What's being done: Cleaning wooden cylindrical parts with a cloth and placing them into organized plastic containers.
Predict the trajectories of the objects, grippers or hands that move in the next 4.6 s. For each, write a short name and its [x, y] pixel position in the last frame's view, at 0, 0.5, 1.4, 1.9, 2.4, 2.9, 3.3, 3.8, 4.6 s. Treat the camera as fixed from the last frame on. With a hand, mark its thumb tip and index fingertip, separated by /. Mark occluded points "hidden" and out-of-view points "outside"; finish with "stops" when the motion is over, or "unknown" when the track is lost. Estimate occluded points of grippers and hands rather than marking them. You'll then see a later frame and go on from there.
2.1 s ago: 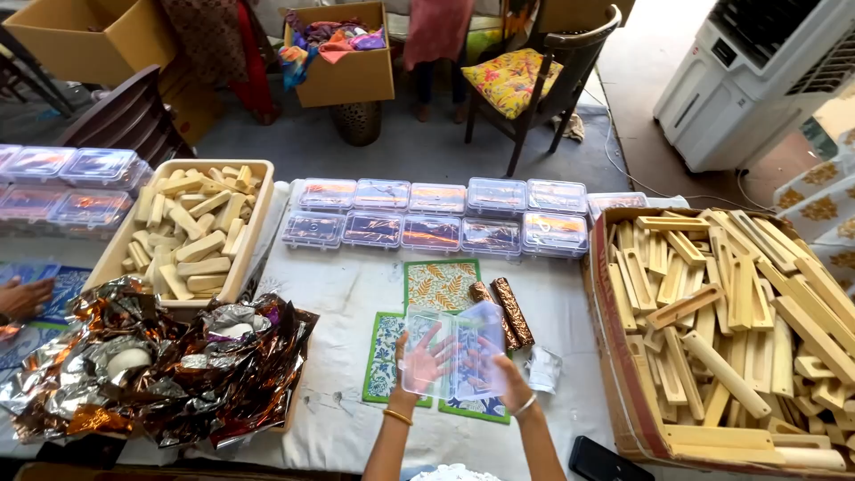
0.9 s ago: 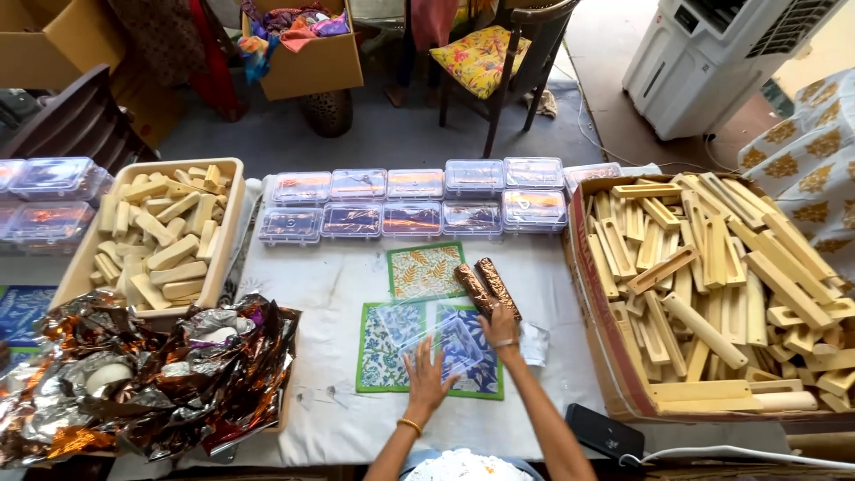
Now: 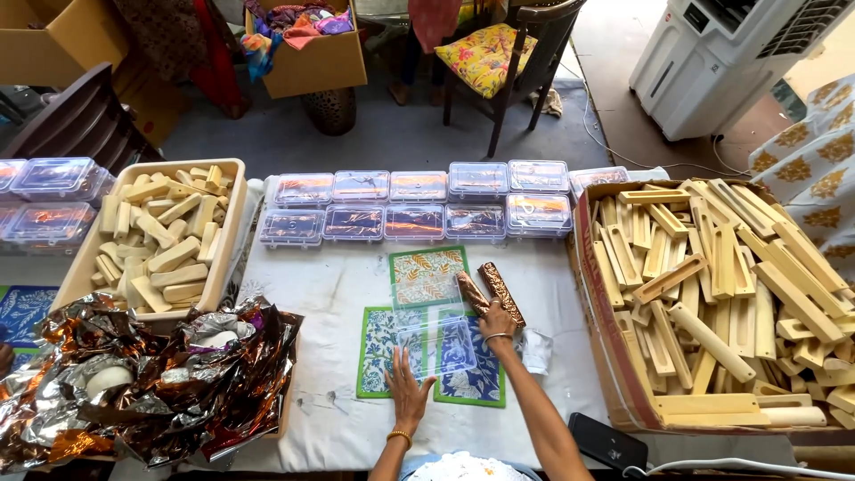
clear plastic hinged container: [436, 342] [446, 361] [442, 352] stops
copper foil-wrapped roll: [473, 294] [450, 340] [432, 352] [437, 346] [449, 345] stops
copper foil-wrapped roll: [501, 294] [501, 294] [501, 294] [501, 294] [500, 302] [472, 319] [443, 363] stops
left hand: [438, 374]/[406, 347] [434, 366]/[407, 337] [436, 369]/[408, 339] [435, 369]/[408, 339] [436, 368]/[410, 338] [434, 367]/[409, 338] [414, 360]/[408, 338] [424, 361]/[409, 340] [424, 362]/[407, 340]
right hand: [479, 318]/[496, 298] [467, 361]/[475, 337] [449, 367]/[452, 336] [454, 344]/[460, 327] [503, 329]/[519, 319] [491, 351]/[493, 343] [469, 376]/[476, 363] [472, 373]/[473, 362] [473, 363]/[480, 331]

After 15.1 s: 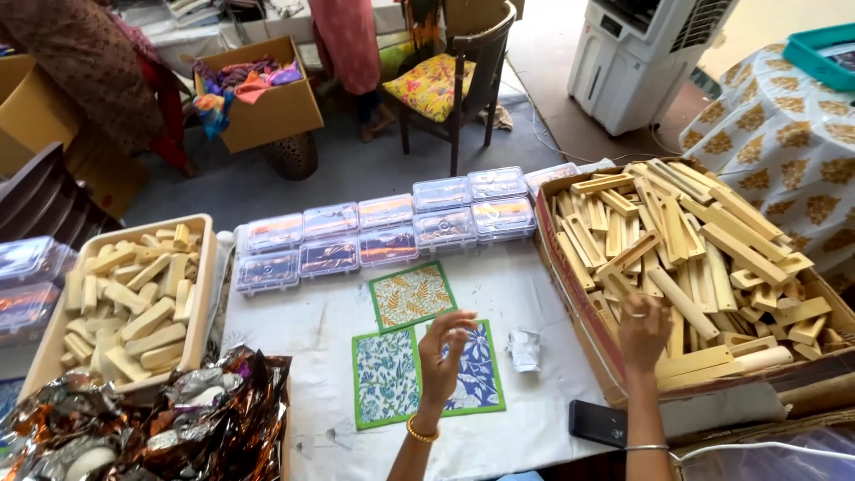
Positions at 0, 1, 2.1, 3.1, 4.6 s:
grooved wooden piece: hidden hidden [609, 300] [609, 321] [492, 319]
grooved wooden piece: [683, 303] [683, 303] [683, 303] [650, 311] [429, 357]
left hand: [457, 333]/[461, 318] [429, 394]/[417, 378] [423, 396]/[414, 380] [426, 394]/[417, 379] [425, 381]/[419, 365]
right hand: [626, 296]/[635, 295] [605, 275]/[615, 283] [604, 315]/[621, 299] [640, 315]/[644, 304] [511, 354]/[515, 346]

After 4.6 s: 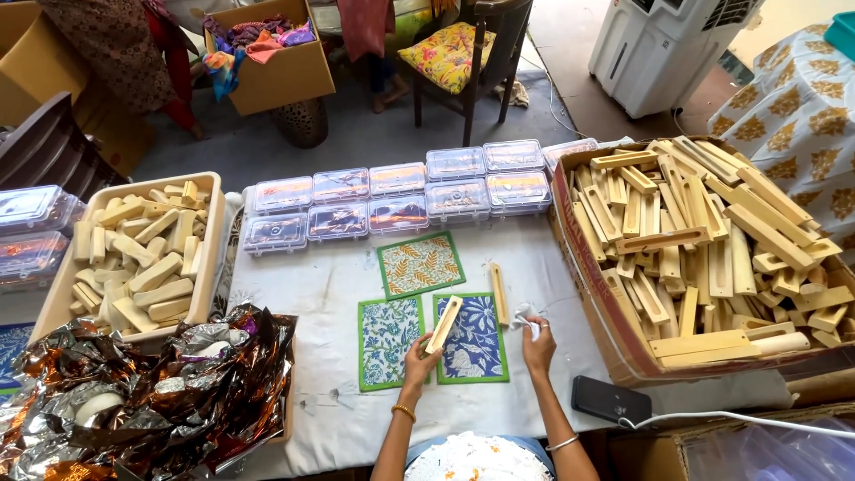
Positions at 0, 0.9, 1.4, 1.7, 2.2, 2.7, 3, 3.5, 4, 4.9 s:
small white cloth: [526, 321] [511, 376] [583, 344] [646, 290] [622, 268] [623, 264] [636, 265] [691, 254] [514, 321] [444, 340]
grooved wooden piece: [444, 325] [475, 351] [701, 273] [665, 297] stops
grooved wooden piece: hidden hidden hidden hidden hidden hidden hidden [665, 230] [480, 331] [460, 326]
left hand: [439, 349]/[432, 333] [446, 352]/[445, 335] [439, 345]/[443, 337] [439, 345]/[444, 337] [441, 343]/[447, 336] [442, 344]/[447, 335] [441, 344]/[447, 336] [437, 345]/[443, 337] [458, 353]/[461, 338] [430, 333]/[438, 331]
right hand: [525, 325]/[529, 317] [502, 354]/[510, 345] [603, 320]/[587, 320] [654, 278]/[657, 283] [624, 270]/[632, 262] [627, 269]/[631, 255] [633, 266]/[637, 246] [687, 233]/[700, 224] [504, 314]/[508, 306] [448, 347]/[443, 339]

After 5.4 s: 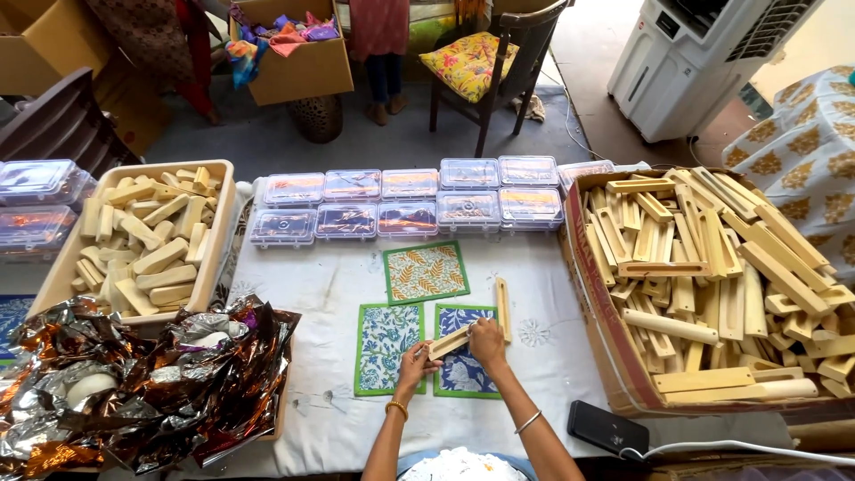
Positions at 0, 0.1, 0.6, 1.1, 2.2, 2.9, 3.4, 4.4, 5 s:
small white cloth: [474, 329] [462, 334] [473, 328] [432, 348] [494, 331] [496, 342] [477, 327] [478, 334] [473, 323]
left hand: [427, 342]/[435, 339] [427, 343]/[435, 339] [436, 354]/[432, 336] stops
right hand: [469, 332]/[467, 332] [456, 338]/[456, 338] [466, 331]/[463, 331] [438, 344]/[438, 344] [459, 328]/[465, 326] [459, 328]/[460, 326] [468, 329]/[468, 327] [450, 337]/[452, 334] [465, 325]/[464, 326]

